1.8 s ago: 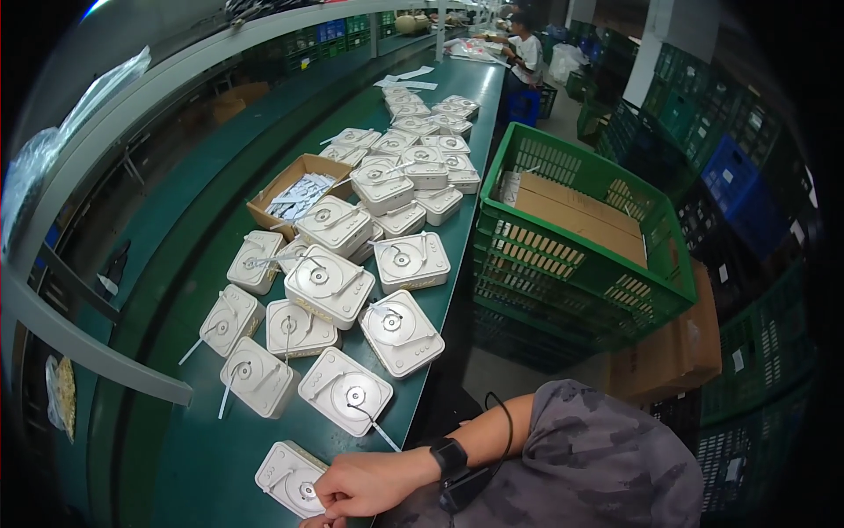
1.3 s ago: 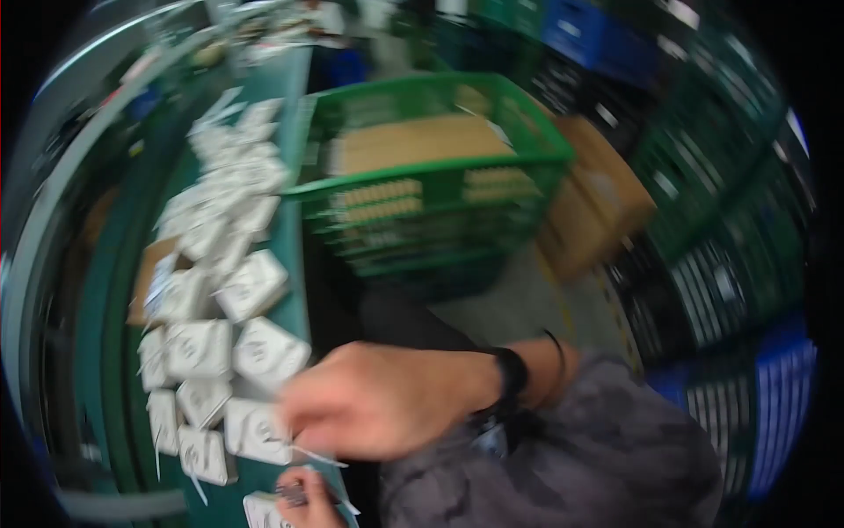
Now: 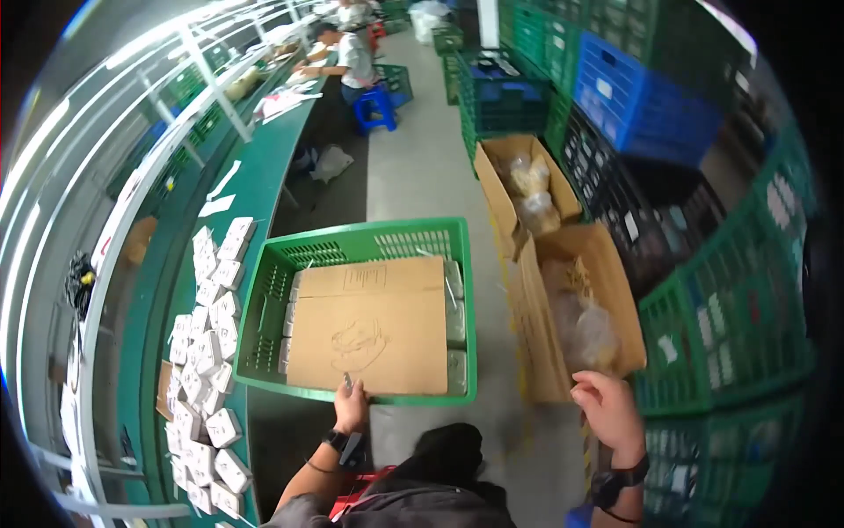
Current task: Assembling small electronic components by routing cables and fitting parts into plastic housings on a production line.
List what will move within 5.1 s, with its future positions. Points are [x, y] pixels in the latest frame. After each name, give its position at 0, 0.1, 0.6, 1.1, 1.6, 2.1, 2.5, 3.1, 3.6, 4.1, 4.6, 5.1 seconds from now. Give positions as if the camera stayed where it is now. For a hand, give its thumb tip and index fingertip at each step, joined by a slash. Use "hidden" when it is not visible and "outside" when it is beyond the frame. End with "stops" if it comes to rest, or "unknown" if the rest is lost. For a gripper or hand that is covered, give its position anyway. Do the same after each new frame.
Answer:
bunch of narrow white label strips: [347, 383] [345, 388] [355, 423] [384, 280] [350, 226] [291, 196] [284, 168] [270, 181] [271, 201] [256, 204] [243, 206] [266, 160]
long printed label sheet: [216, 206] [216, 206] [216, 206] [216, 206] [216, 206] [216, 206] [216, 206] [216, 206] [216, 206] [224, 230] [240, 178] [277, 83]
wide white sticker sheet: [226, 180] [226, 180] [226, 180] [226, 180] [226, 180] [226, 180] [226, 180] [221, 187] [233, 177] [210, 223] [225, 175] [286, 76]
short printed label sheet: hidden hidden hidden [247, 130] [247, 130] [247, 130] [251, 144] [230, 187] [226, 182] [208, 229] [215, 180] [292, 64]
left hand: [362, 379]/[364, 392] [354, 385]/[357, 398] [354, 410]/[361, 418] [373, 274]/[383, 277] [346, 224]/[354, 223] [294, 196]/[299, 190] [282, 173]/[286, 165] [269, 183]/[273, 181] [269, 204]/[273, 203] [263, 211]/[271, 205] [247, 204]/[254, 201] [267, 161]/[270, 157]
right hand: [580, 394]/[577, 378] [583, 324]/[580, 309] [502, 188]/[499, 187] [411, 157]/[411, 160] [348, 123]/[348, 125] [271, 123]/[261, 118] [256, 139]/[257, 141] [237, 181]/[236, 185] [232, 179]/[232, 181] [216, 220]/[217, 223] [237, 174]/[236, 174] [295, 70]/[294, 70]

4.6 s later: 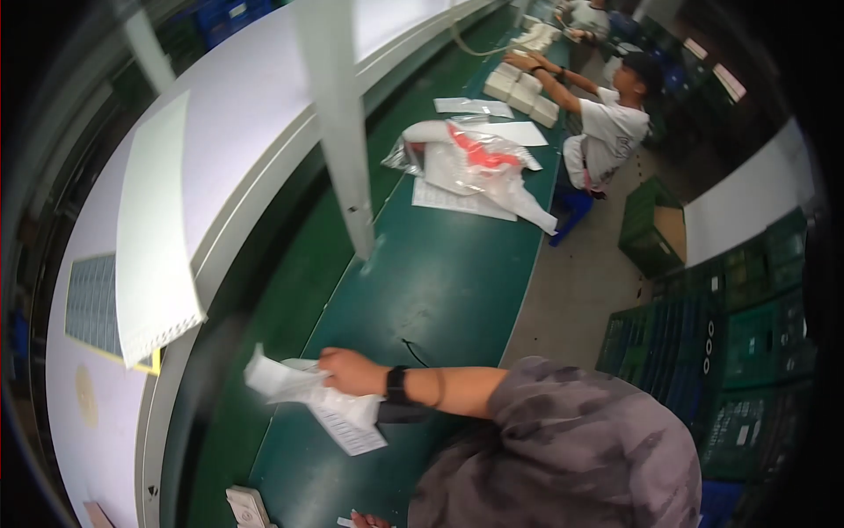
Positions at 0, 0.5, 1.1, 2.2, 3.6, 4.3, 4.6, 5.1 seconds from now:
bunch of narrow white label strips: [348, 523] [409, 405] [498, 313] [580, 357] outside outside outside outside
long printed label sheet: [338, 414] [525, 148] [495, 119] hidden hidden hidden hidden hidden
wide white sticker sheet: [301, 378] [553, 145] [478, 150] hidden hidden hidden hidden hidden
short printed label sheet: [273, 376] [575, 119] [532, 129] hidden hidden hidden hidden hidden
left hand: [353, 514]/[368, 517] [409, 395]/[420, 404] [497, 307]/[506, 312] [579, 340]/[579, 342] outside outside outside outside
right hand: [329, 381]/[326, 372] [568, 132]/[565, 126] [523, 142]/[523, 144] [578, 301]/[570, 305] outside outside outside outside

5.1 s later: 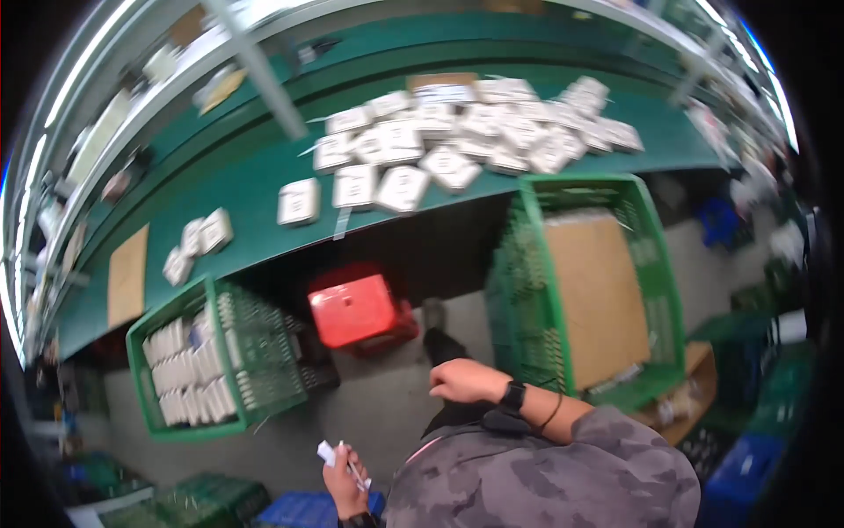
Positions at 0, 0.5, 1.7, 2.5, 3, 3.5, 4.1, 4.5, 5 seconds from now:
white turntable-shaped plastic housing: [298, 202] [298, 202] [298, 202] [298, 202] [298, 202] [277, 208] [268, 214] [272, 219] [262, 214]
bunch of narrow white label strips: [332, 457] [264, 402] hidden [220, 297] [197, 262] [229, 263] [254, 242] [261, 240] [260, 237]
red plastic stool: [359, 312] [359, 312] [350, 313] [324, 302] [297, 280] [263, 252] [263, 252] hidden hidden
left hand: [341, 449]/[348, 452] [266, 390]/[276, 393] [225, 358]/[223, 366] [228, 291]/[231, 296] [203, 253]/[207, 256] [236, 255]/[239, 257] [264, 238]/[267, 239] [270, 232]/[273, 233] [268, 230]/[268, 229]
right hand: [433, 394]/[435, 388] [344, 298]/[348, 298] [374, 277]/[386, 276] [326, 279]/[324, 274] [302, 275]/[305, 271] [292, 236]/[283, 212] [283, 239]/[280, 226] [281, 222]/[281, 221] [272, 224]/[273, 222]

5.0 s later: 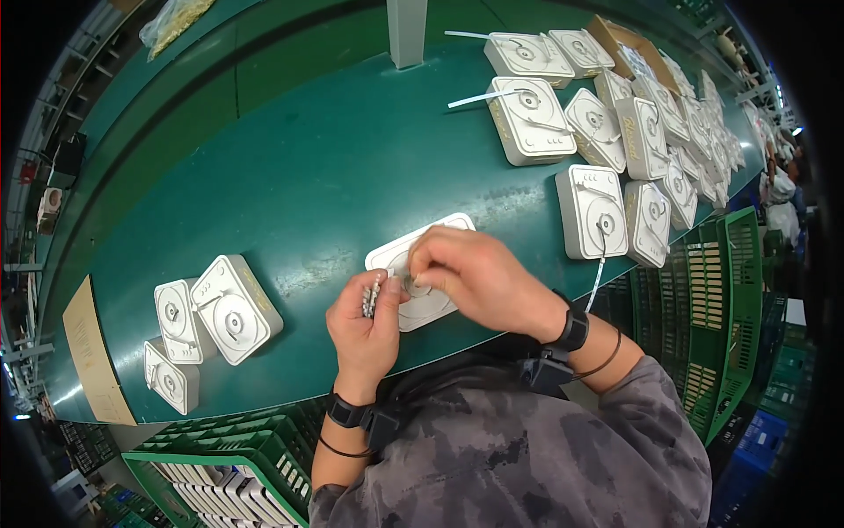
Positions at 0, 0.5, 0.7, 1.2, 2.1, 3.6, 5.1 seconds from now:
white turntable-shaped plastic housing: [422, 271] [415, 268] [414, 266] [416, 268] [415, 268] [437, 121] [440, 117]
white turntable-shaped plastic housing: [236, 309] [236, 309] [236, 309] [236, 309] [236, 309] [253, 288] [387, 247]
bunch of narrow white label strips: [371, 298] [372, 301] [365, 298] [363, 315] [376, 312] [240, 356] [349, 333]
narrow white label strip: [402, 281] [395, 270] [391, 268] [395, 280] [398, 285] [381, 83] [381, 71]
left hand: [391, 279]/[385, 273] [390, 282]/[384, 270] [389, 283]/[385, 273] [391, 294]/[383, 282] [399, 302]/[396, 290] [240, 334]/[236, 325] [369, 313]/[384, 313]
right hand: [424, 277]/[428, 272] [417, 263]/[408, 236] [412, 269]/[405, 242] [418, 270]/[414, 245] [415, 270]/[409, 254] [433, 192]/[421, 141] [456, 339]/[460, 318]

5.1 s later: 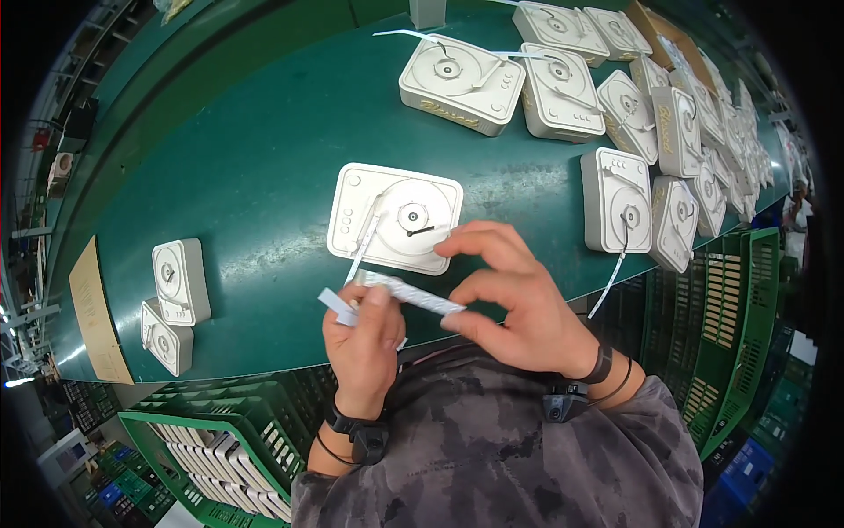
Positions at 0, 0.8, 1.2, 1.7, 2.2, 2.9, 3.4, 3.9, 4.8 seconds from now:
white turntable-shaped plastic housing: [394, 219] [394, 219] [394, 219] [421, 231] [403, 245] [419, 252] [422, 250] stops
bunch of narrow white label strips: [343, 308] [356, 307] [396, 316] [345, 267] [354, 312] [368, 291] [373, 288] [389, 288] [406, 299]
narrow white label strip: [413, 294] [372, 243] [426, 287] [372, 239] [370, 280] [380, 268] [384, 269] stops
left hand: [367, 288]/[383, 289] [376, 269]/[357, 254] [426, 298]/[419, 285] [372, 248]/[365, 241] [382, 291]/[382, 281] [390, 278]/[389, 267] [387, 280]/[388, 267] [380, 287]/[387, 269] [387, 291]/[394, 256]
right hand: [456, 326]/[463, 304] [411, 227]/[416, 222] [482, 219]/[477, 197] [453, 315]/[453, 291] [401, 269]/[391, 256] [421, 261]/[410, 258] stops

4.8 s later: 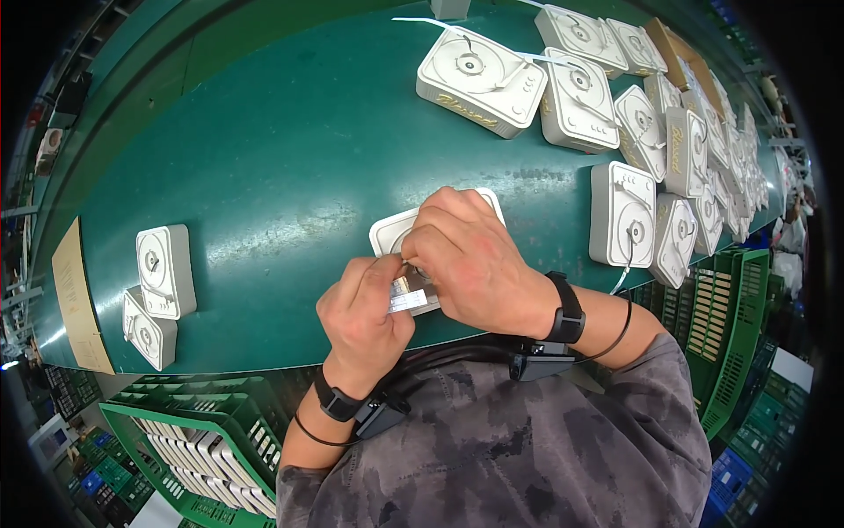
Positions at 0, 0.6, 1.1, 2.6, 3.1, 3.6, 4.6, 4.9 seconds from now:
white turntable-shaped plastic housing: [437, 251] [443, 242] [600, 58] [610, 75] stops
white turntable-shaped plastic housing: [166, 271] [163, 268] [268, 239] [428, 253] stops
bunch of narrow white label strips: [407, 300] [158, 299] [307, 294] [374, 324] [390, 328] [379, 336] [358, 375] [359, 373]
narrow white label strip: [402, 275] [353, 301] outside [595, 10] hidden hidden hidden hidden
narrow white label strip: hidden hidden hidden [445, 300] [457, 345] [465, 327] [481, 316] [465, 324]
left hand: [387, 290]/[398, 255] [165, 283]/[148, 284] [314, 276]/[297, 266] [430, 309]/[418, 288] [443, 319]/[436, 313] [405, 320]/[406, 314] [361, 366]/[362, 365] [340, 332]/[362, 341]
right hand: [422, 260]/[418, 256] [464, 299]/[442, 198] [594, 88]/[629, 59] [463, 295]/[463, 297] [459, 308]/[463, 304] [472, 296]/[470, 292] [499, 267]/[498, 269] [484, 275]/[481, 277]

